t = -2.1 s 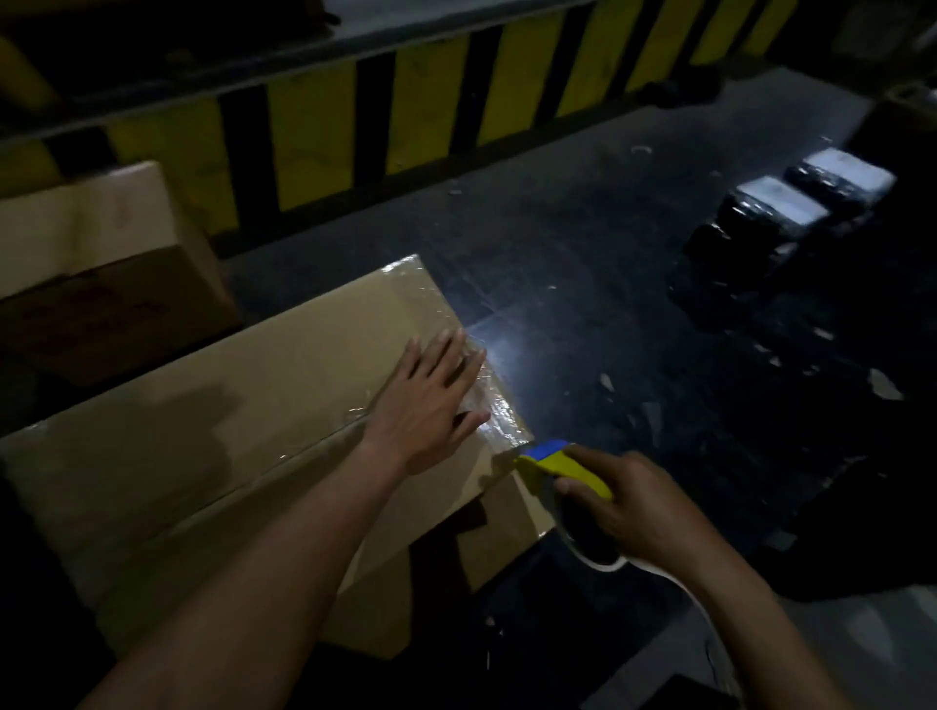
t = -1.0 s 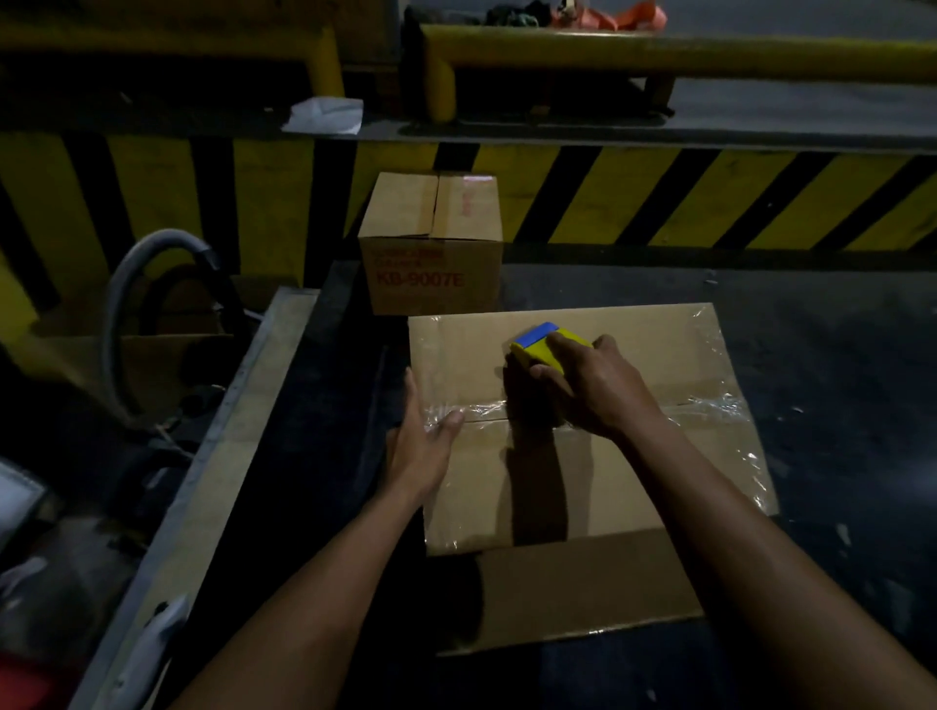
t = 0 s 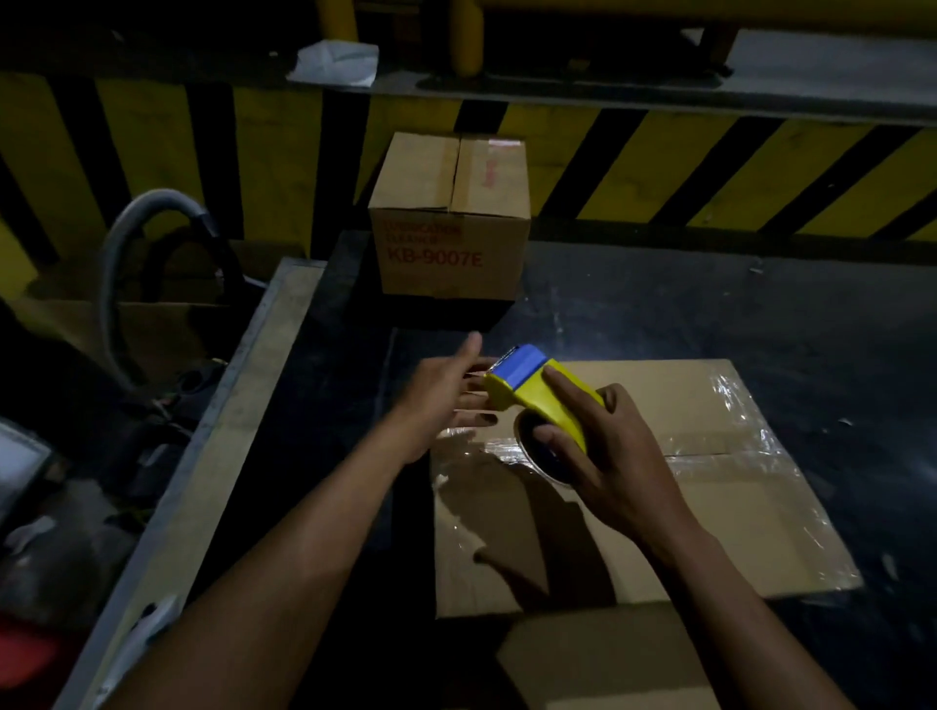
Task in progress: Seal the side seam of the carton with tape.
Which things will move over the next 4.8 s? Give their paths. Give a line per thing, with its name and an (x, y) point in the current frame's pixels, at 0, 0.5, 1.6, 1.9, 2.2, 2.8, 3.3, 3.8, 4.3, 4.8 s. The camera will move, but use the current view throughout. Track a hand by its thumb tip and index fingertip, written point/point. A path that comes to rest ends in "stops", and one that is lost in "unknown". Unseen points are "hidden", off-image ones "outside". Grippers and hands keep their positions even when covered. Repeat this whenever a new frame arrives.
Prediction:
yellow and blue tape dispenser: (542, 405) (501, 427) (453, 426) (457, 428) (451, 433) (454, 435) (460, 431) (459, 432) (461, 433) (454, 446)
left hand: (481, 345)/(498, 377) (464, 380)/(473, 381) (454, 356)/(452, 356) (452, 352)/(450, 351) (447, 358)/(444, 358) (451, 350)/(450, 350) (460, 326)/(459, 330) (457, 356)/(453, 355) (457, 346)/(456, 354) (459, 365)/(463, 359)
right hand: (546, 428)/(553, 362) (493, 454)/(510, 379) (422, 424)/(453, 398) (427, 425)/(457, 398) (420, 427)/(453, 407) (425, 425)/(462, 401) (434, 420)/(468, 402) (431, 421)/(469, 400) (431, 419)/(469, 402) (423, 439)/(463, 415)

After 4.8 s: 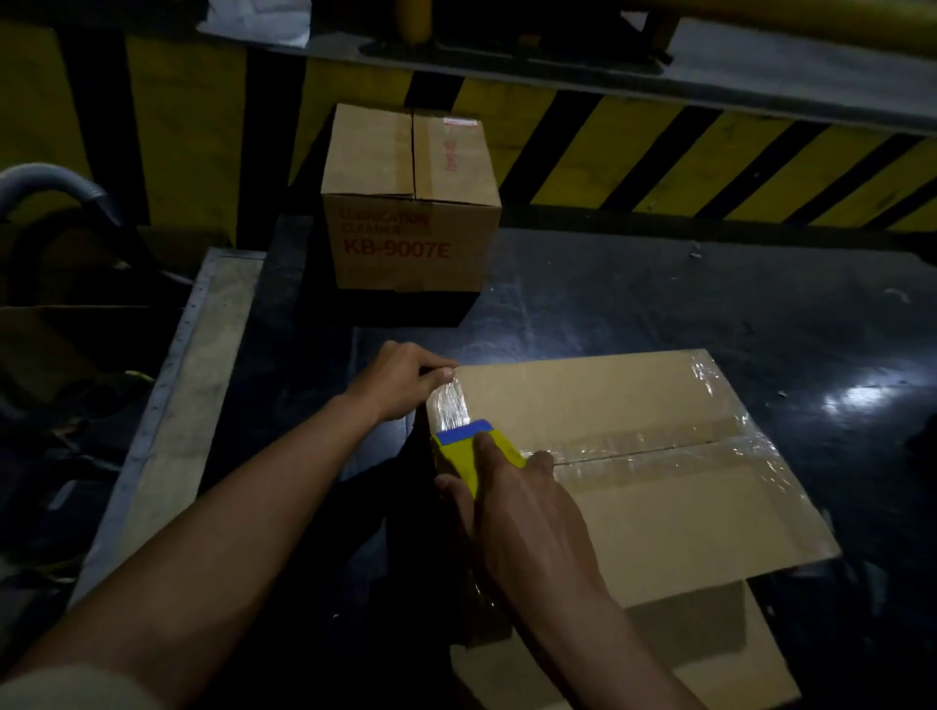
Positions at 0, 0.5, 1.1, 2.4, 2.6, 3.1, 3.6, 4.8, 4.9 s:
yellow and blue tape dispenser: (477, 471) (486, 538) (511, 620) (514, 689) (503, 698) outside outside outside outside
left hand: (451, 372)/(452, 364) (470, 406)/(449, 378) (490, 439)/(465, 372) (504, 480)/(478, 411) (504, 499)/(479, 416) (510, 520)/(479, 417) (502, 475)/(480, 414) (523, 539)/(488, 442) (520, 550)/(487, 450)
right hand: (445, 469)/(478, 434) (452, 539)/(485, 499) (473, 633)/(506, 577) (502, 674)/(528, 598) outside/(514, 613) outside/(538, 629) outside/(550, 614) outside/(530, 670) outside/(536, 675)

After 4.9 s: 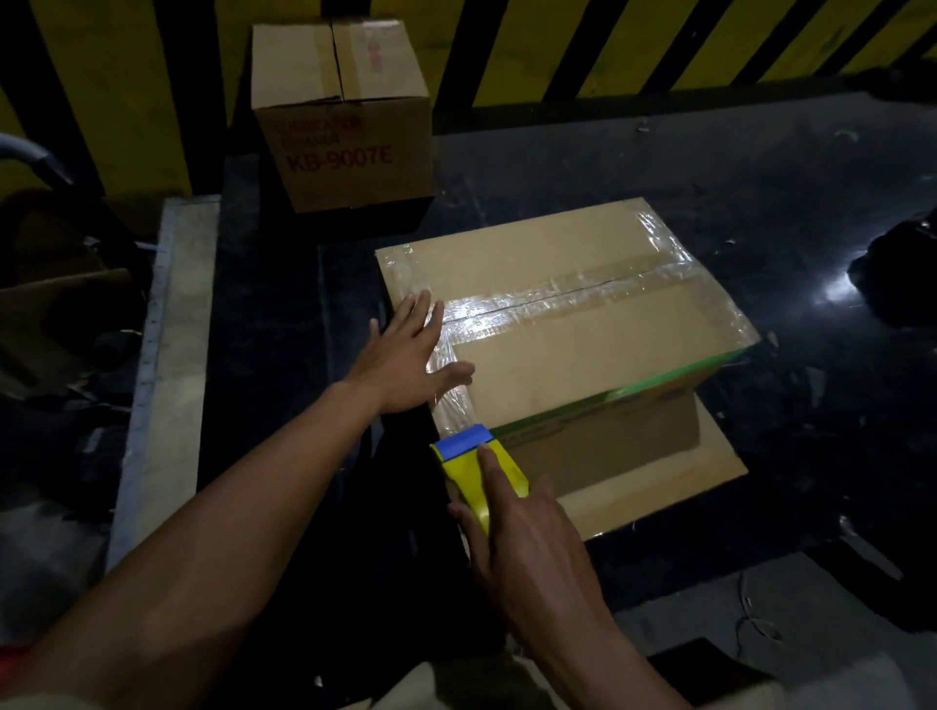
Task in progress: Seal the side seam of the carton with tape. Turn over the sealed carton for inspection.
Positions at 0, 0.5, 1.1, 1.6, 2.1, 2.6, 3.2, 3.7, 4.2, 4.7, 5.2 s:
large brown carton with green stripe: (559, 341) (559, 341) (559, 341) (559, 341) (559, 341) (559, 341) (559, 341) (559, 341) (562, 352) (561, 335) (566, 258)
yellow and blue tape dispenser: (479, 476) (483, 476) (487, 495) (489, 490) (532, 496) (803, 419) (817, 385) (802, 385) stops
left hand: (473, 364)/(439, 301) (478, 386)/(438, 305) (473, 388)/(439, 306) (475, 389)/(438, 306) (473, 387)/(443, 310) (666, 338)/(640, 295) (744, 337)/(725, 294) (740, 354)/(729, 305) (552, 353)/(505, 327) (458, 345)/(398, 343) (433, 268)/(348, 239)
right hand: (453, 500)/(487, 432) (456, 499)/(487, 432) (463, 515)/(492, 451) (467, 490)/(491, 442) (525, 484)/(528, 440) (782, 421)/(782, 379) (806, 377)/(799, 370) (810, 376)/(804, 374) (705, 329)/(711, 298) (702, 324)/(704, 306) (757, 197)/(738, 181)

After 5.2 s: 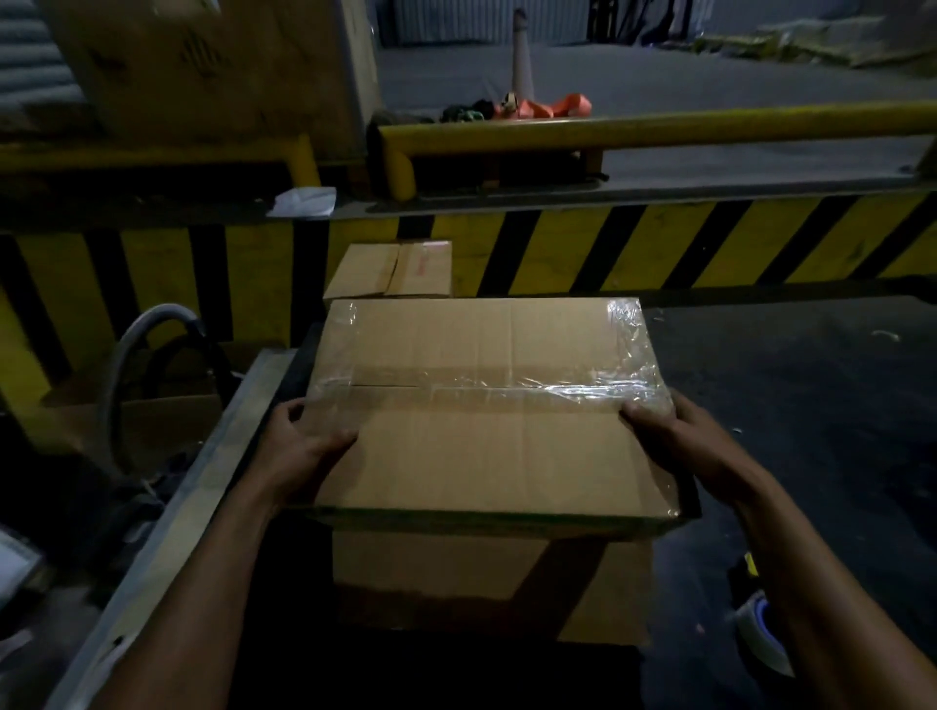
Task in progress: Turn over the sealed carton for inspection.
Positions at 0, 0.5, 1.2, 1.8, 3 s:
large brown carton with green stripe: (486, 432) (482, 412) (485, 365) (484, 396) (492, 442)
left hand: (359, 430)/(313, 401) (335, 390)/(321, 358) (298, 377)/(316, 372) (340, 459)/(329, 403) (421, 531)/(359, 467)
right hand: (624, 403)/(626, 386) (643, 363)/(641, 352) (680, 356)/(673, 352) (652, 418)/(660, 400) (592, 529)/(629, 458)

